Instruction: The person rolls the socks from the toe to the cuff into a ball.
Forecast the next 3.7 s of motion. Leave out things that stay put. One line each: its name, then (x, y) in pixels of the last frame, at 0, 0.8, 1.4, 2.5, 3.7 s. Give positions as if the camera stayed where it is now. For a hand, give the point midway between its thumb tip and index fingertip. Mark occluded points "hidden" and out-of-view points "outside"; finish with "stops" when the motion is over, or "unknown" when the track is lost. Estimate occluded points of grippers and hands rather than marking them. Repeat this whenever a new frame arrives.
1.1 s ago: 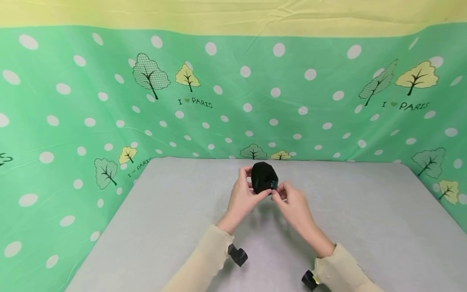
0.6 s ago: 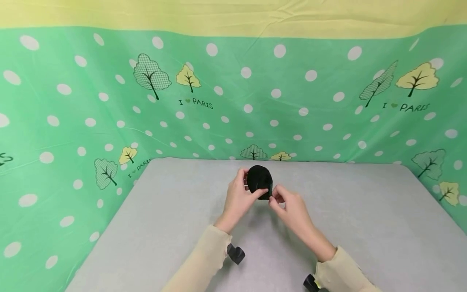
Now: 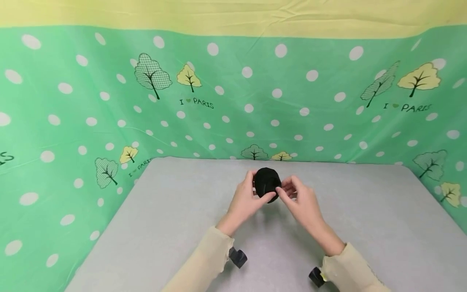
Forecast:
black rolled sock ball: (267, 184) (267, 185) (272, 188) (275, 189) (273, 195)
left hand: (266, 183) (264, 181) (266, 181) (268, 184) (268, 195)

